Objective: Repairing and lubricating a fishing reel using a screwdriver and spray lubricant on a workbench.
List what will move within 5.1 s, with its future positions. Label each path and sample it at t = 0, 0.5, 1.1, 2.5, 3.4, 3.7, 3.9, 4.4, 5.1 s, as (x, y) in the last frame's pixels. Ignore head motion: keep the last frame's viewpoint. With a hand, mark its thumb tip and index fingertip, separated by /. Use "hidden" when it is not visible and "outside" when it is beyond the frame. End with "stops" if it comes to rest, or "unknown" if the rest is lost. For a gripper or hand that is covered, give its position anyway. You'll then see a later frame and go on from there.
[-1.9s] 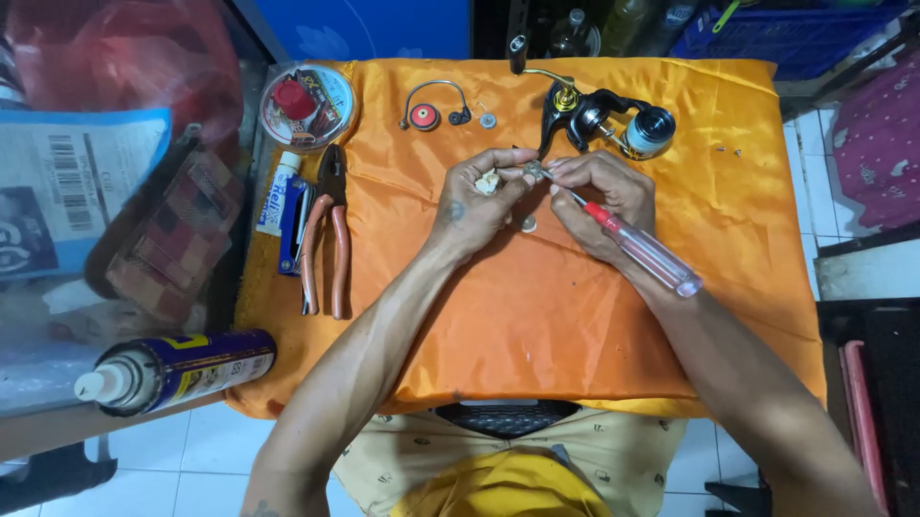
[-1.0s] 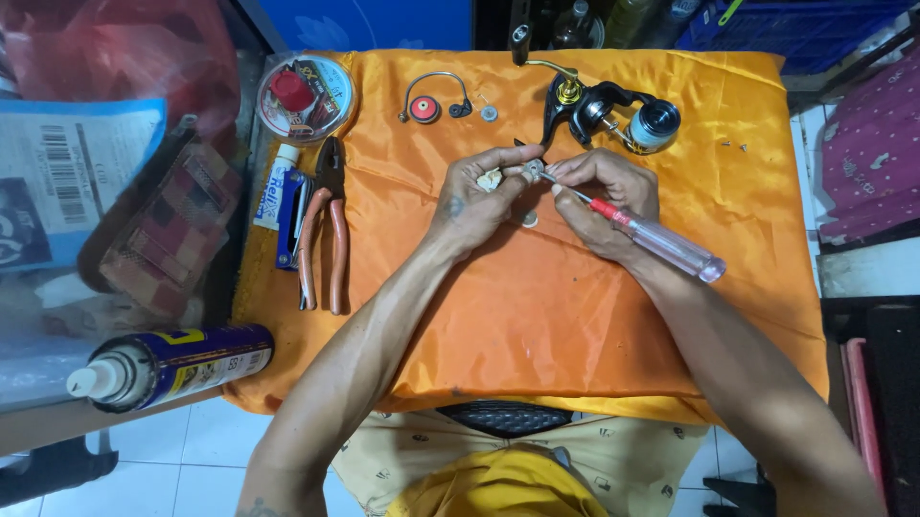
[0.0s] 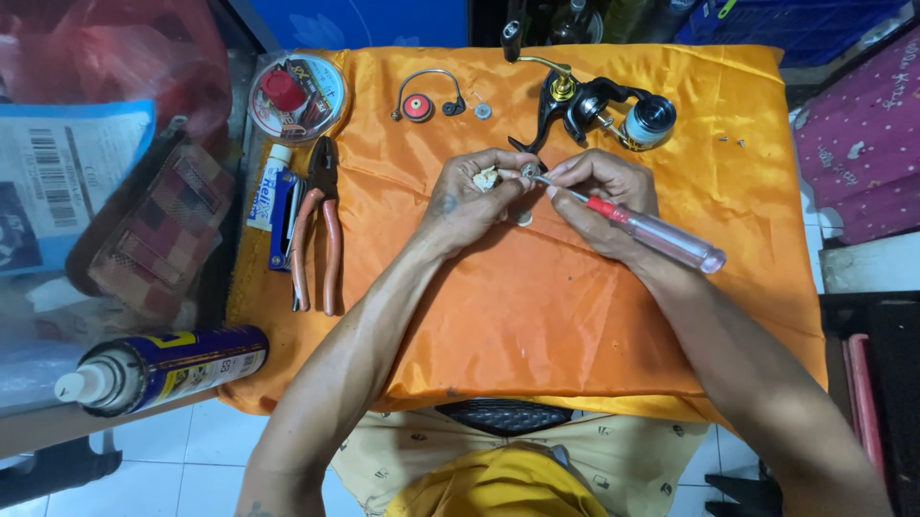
screwdriver with clear and red handle: (631, 221) (629, 226) (622, 232) (621, 235) (612, 237) (607, 241) (608, 239) (617, 236) (618, 229)
right hand: (549, 196)/(554, 181) (546, 194)/(554, 185) (545, 197)/(551, 191) (546, 195)/(556, 191) (547, 191)/(553, 189) (543, 199)/(552, 197) (543, 198)/(549, 199) (545, 194)/(554, 191) (545, 189)/(555, 185)

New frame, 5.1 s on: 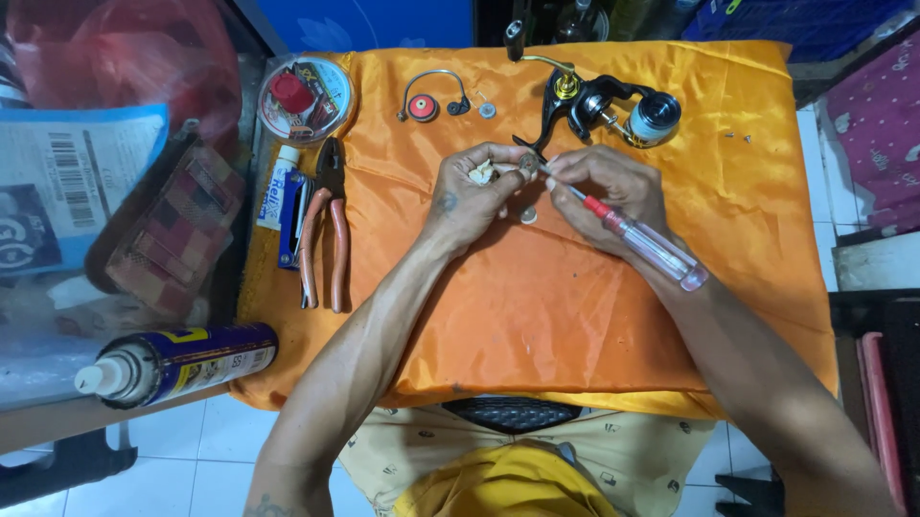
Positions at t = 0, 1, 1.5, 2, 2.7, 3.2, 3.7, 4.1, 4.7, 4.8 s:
screwdriver with clear and red handle: (620, 224) (786, 157) (700, 167) (678, 185) (637, 212) stops
blue and yellow lubricant spray can: (185, 363) (185, 363) (185, 363) (185, 363) (185, 363) (177, 366) (554, 196) (584, 200) (558, 176) (559, 176)
left hand: (529, 175)/(530, 153) (531, 165)/(542, 150) (522, 174)/(534, 159) (531, 172)/(542, 156) (533, 170)/(534, 157) (533, 167)/(540, 154) (515, 149)/(520, 138) stops
right hand: (547, 185)/(557, 181) (709, 107)/(692, 102) (682, 169)/(703, 169) (677, 195)/(702, 186) (447, 243)/(444, 180) (169, 402)/(112, 356) (516, 194)/(487, 104) (545, 200)/(530, 140) (547, 191)/(528, 137) (546, 191)/(527, 138)

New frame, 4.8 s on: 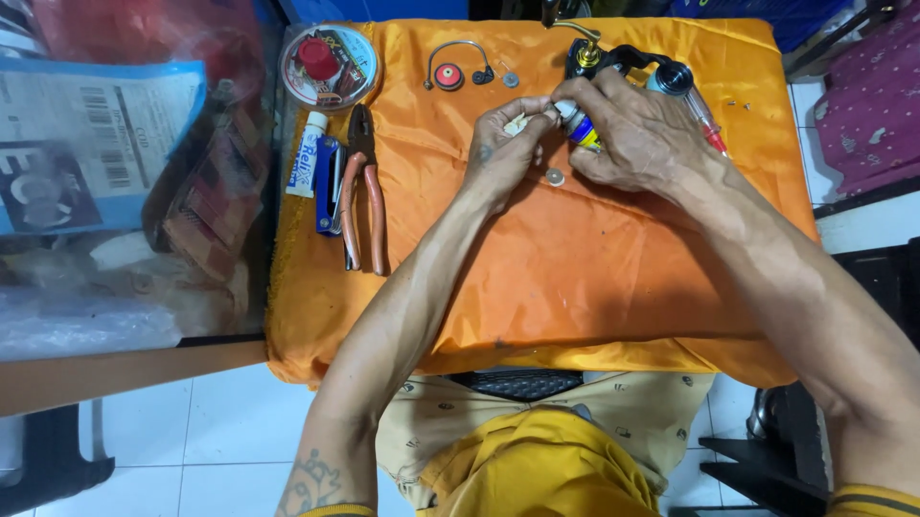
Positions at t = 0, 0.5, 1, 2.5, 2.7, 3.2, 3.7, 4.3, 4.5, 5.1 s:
screwdriver with clear and red handle: (710, 131) (710, 131) (710, 131) (710, 131) (710, 131) (710, 131) (710, 127) (735, 103) (694, 95) (672, 152)
blue and yellow lubricant spray can: (592, 135) (589, 134) (586, 135) (232, 330) (229, 330) (245, 316) stops
right hand: (580, 150)/(563, 98) (579, 150)/(566, 97) (582, 144)/(563, 96) (210, 378)/(167, 309) (220, 377)/(177, 293) (372, 310)/(344, 209) (721, 162)/(733, 170) (628, 118)/(622, 107) (597, 104)/(590, 94) (579, 137)/(593, 129)

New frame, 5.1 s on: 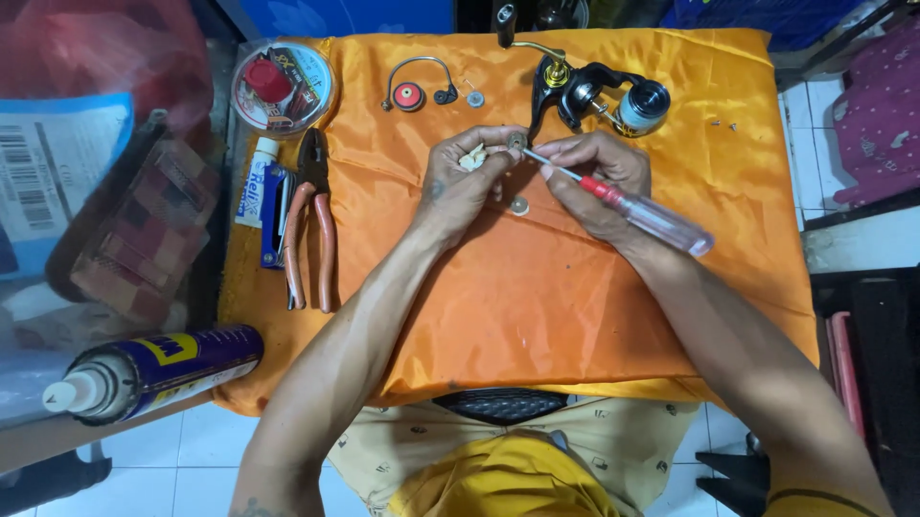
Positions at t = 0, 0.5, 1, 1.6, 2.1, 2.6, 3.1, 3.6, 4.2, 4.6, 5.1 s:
screwdriver with clear and red handle: (618, 200) (615, 204) (610, 208) (608, 212) stops

